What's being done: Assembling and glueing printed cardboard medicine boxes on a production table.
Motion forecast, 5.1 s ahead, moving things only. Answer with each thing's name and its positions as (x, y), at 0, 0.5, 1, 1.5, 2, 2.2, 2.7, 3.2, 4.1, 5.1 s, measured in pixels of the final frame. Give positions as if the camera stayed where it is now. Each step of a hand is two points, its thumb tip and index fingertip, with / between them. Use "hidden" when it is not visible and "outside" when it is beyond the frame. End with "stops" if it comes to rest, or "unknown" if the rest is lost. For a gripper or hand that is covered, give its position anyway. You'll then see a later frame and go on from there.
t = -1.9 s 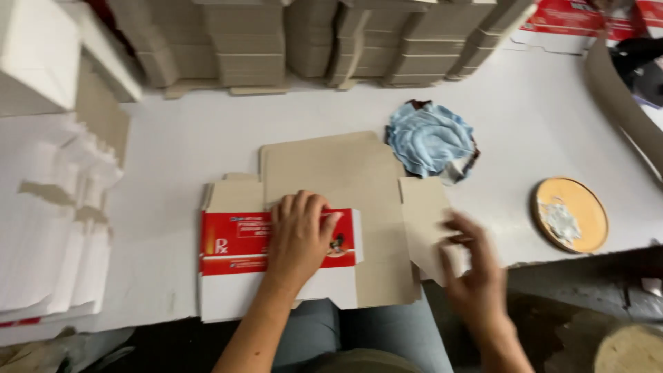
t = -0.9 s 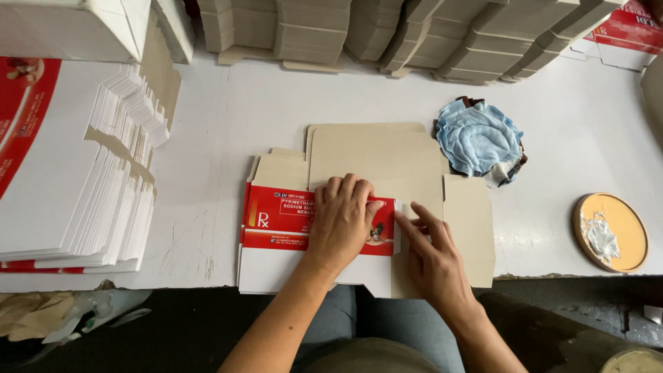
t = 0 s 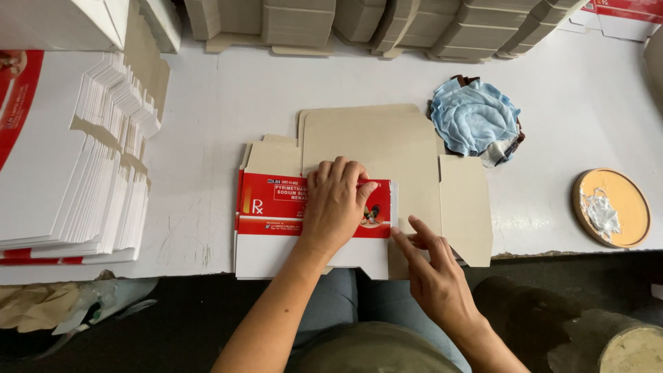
left hand: (376, 185)/(362, 179) (377, 186)/(362, 180) (375, 187)/(363, 181) (377, 186)/(365, 181) (379, 187)/(365, 180) (379, 187)/(365, 179) (379, 189)/(366, 182) (380, 189)/(368, 182) (377, 193)/(366, 173) (329, 210)/(304, 166)
right hand: (416, 260)/(396, 233) (416, 263)/(397, 241) (436, 254)/(475, 210) (436, 254)/(476, 211) (406, 268)/(453, 210) (387, 269)/(445, 205) (389, 267)/(447, 207) (398, 264)/(460, 206) (409, 214)/(430, 165) (395, 210)/(416, 165)

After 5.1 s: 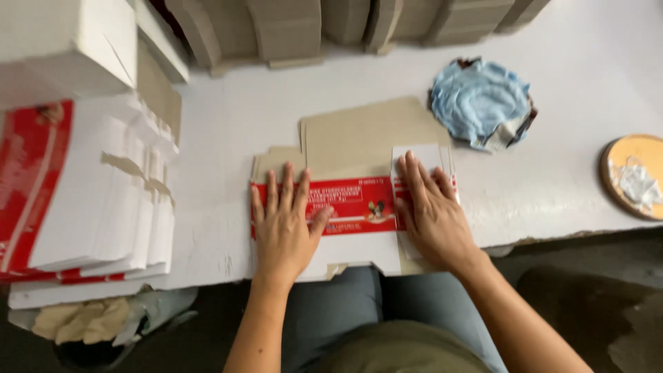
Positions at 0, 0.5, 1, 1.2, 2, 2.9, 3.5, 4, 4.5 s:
red and white cardboard medicine box blank: (360, 190) (362, 195) (360, 192) (363, 189) (372, 177) (364, 173) (352, 194) (352, 199) hidden
red and white cardboard medicine box blank: hidden outside outside outside outside outside outside outside (371, 180)
left hand: (331, 209)/(304, 170) (381, 208)/(383, 172) (373, 229)/(378, 206) (378, 229)/(358, 205) (497, 158)/(497, 137) (319, 188)/(328, 183) (398, 233)/(393, 186) (394, 232)/(391, 186) (338, 244)/(340, 208)
right hand: (395, 203)/(411, 156) (405, 203)/(411, 161) (401, 207)/(412, 163) (402, 206)/(414, 161) (399, 216)/(402, 178) (381, 209)/(393, 168) (395, 142)/(406, 67) outside (399, 233)/(411, 171)

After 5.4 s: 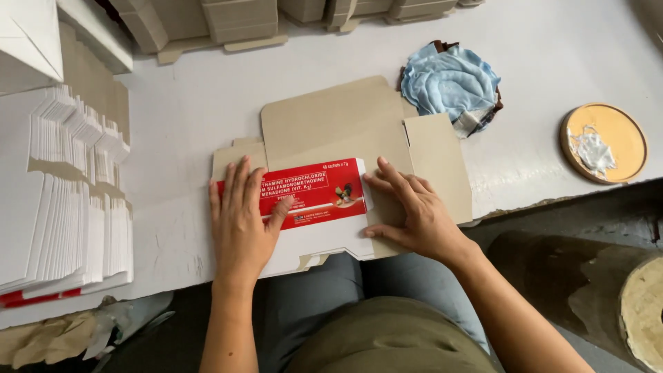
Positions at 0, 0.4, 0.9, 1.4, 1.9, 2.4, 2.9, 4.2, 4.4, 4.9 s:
red and white cardboard medicine box blank: (340, 174) (344, 172) (317, 184) (321, 175) (326, 175) (329, 177) (327, 176) (333, 175) stops
left hand: (293, 198)/(260, 169) (305, 211)/(264, 171) (322, 184)/(318, 163) (336, 178)/(323, 168) (341, 176)/(326, 165) (345, 178)/(330, 168) (345, 177)/(330, 169) (343, 165)/(334, 155) stops
right hand: (367, 236)/(385, 157) (368, 240)/(389, 156) (365, 249)/(387, 176) (576, 184)/(607, 159) (581, 185)/(612, 156) (587, 190)/(614, 168) (591, 199)/(618, 173) (381, 186)/(355, 161) (379, 185)/(351, 159) (395, 229)/(363, 206)

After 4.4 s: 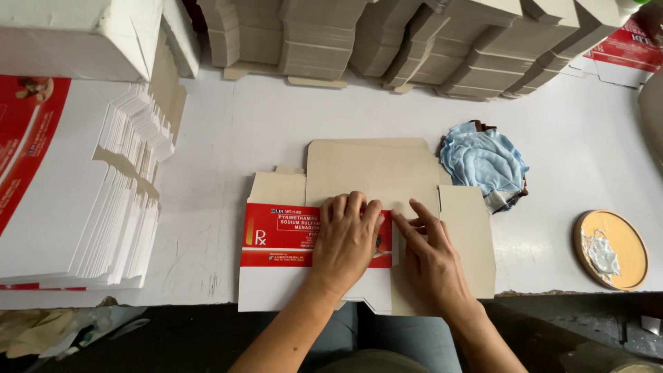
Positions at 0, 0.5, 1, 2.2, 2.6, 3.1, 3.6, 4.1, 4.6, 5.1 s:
left hand: (383, 217)/(375, 207) (384, 217)/(374, 206) (384, 217)/(375, 207) (381, 220)/(372, 208) (392, 238)/(374, 214) (393, 240)/(375, 215) (369, 226)/(375, 212) (394, 249)/(388, 210) (391, 284)/(371, 274) (375, 246)/(376, 213)
right hand: (414, 242)/(394, 212) (419, 289)/(394, 260) (423, 298)/(397, 265) (484, 267)/(513, 236) (492, 264)/(522, 232) (494, 267)/(525, 234) (407, 240)/(409, 201) (404, 238)/(417, 197) (407, 238)/(420, 197) (372, 273)/(419, 200)

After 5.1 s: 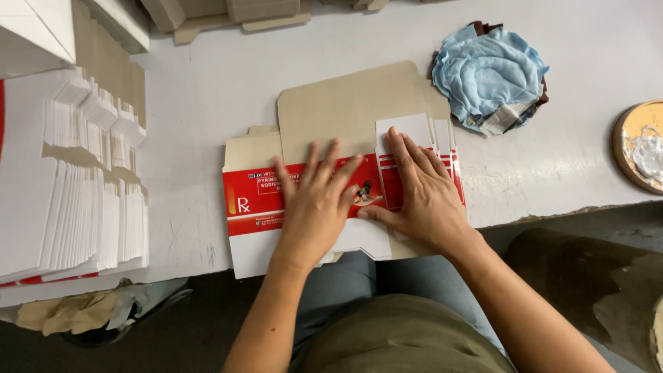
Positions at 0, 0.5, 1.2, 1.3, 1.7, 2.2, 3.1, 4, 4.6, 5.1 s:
red and white cardboard medicine box blank: (348, 168) (343, 172) (343, 180) (342, 176) (318, 234) hidden hidden hidden hidden hidden
red and white cardboard medicine box blank: hidden hidden outside outside (335, 161) (346, 177) (357, 165) (343, 167) (349, 168) (361, 171)
left hand: (361, 190)/(357, 154) (381, 200)/(376, 161) (387, 211)/(374, 159) (387, 211)/(374, 161) (373, 197)/(361, 164) (282, 164)/(276, 136) (293, 181)/(273, 147) (362, 171)/(345, 156) (370, 170)/(351, 155) (371, 163)/(355, 149)
right hand: (360, 218)/(399, 131) (361, 233)/(390, 138) outside outside (402, 198)/(379, 189) (381, 238)/(368, 180) (372, 226)/(384, 151) (605, 173)/(657, 142) (604, 180)/(636, 162) (509, 182)/(513, 147)

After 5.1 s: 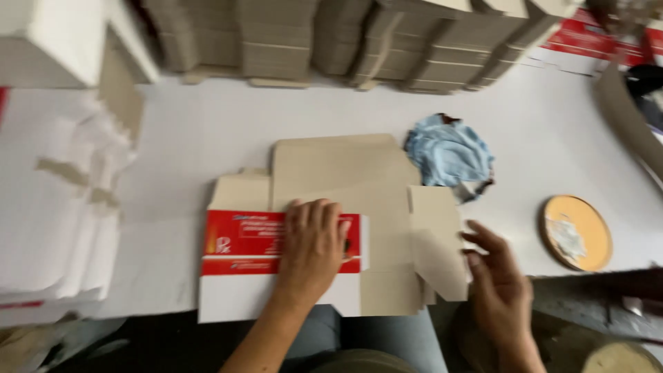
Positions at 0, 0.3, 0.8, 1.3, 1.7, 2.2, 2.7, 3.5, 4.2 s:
red and white cardboard medicine box blank: (338, 228) (333, 225) (333, 223) (335, 224) (334, 225) (327, 228) (325, 222) (327, 222) (325, 229)
left hand: (348, 222)/(335, 207) (343, 221)/(337, 205) (343, 221)/(341, 205) (345, 220)/(339, 205) (344, 221)/(339, 206) (338, 224)/(336, 200) (343, 224)/(336, 210) (346, 224)/(343, 203) (370, 283)/(346, 263)
right hand: (469, 255)/(474, 224) (375, 247)/(362, 219) (377, 251)/(360, 223) (386, 293)/(363, 263) (393, 292)/(378, 267) (406, 277)/(429, 217) (363, 241)/(366, 203) (348, 259)/(371, 203) (370, 249)/(373, 207)

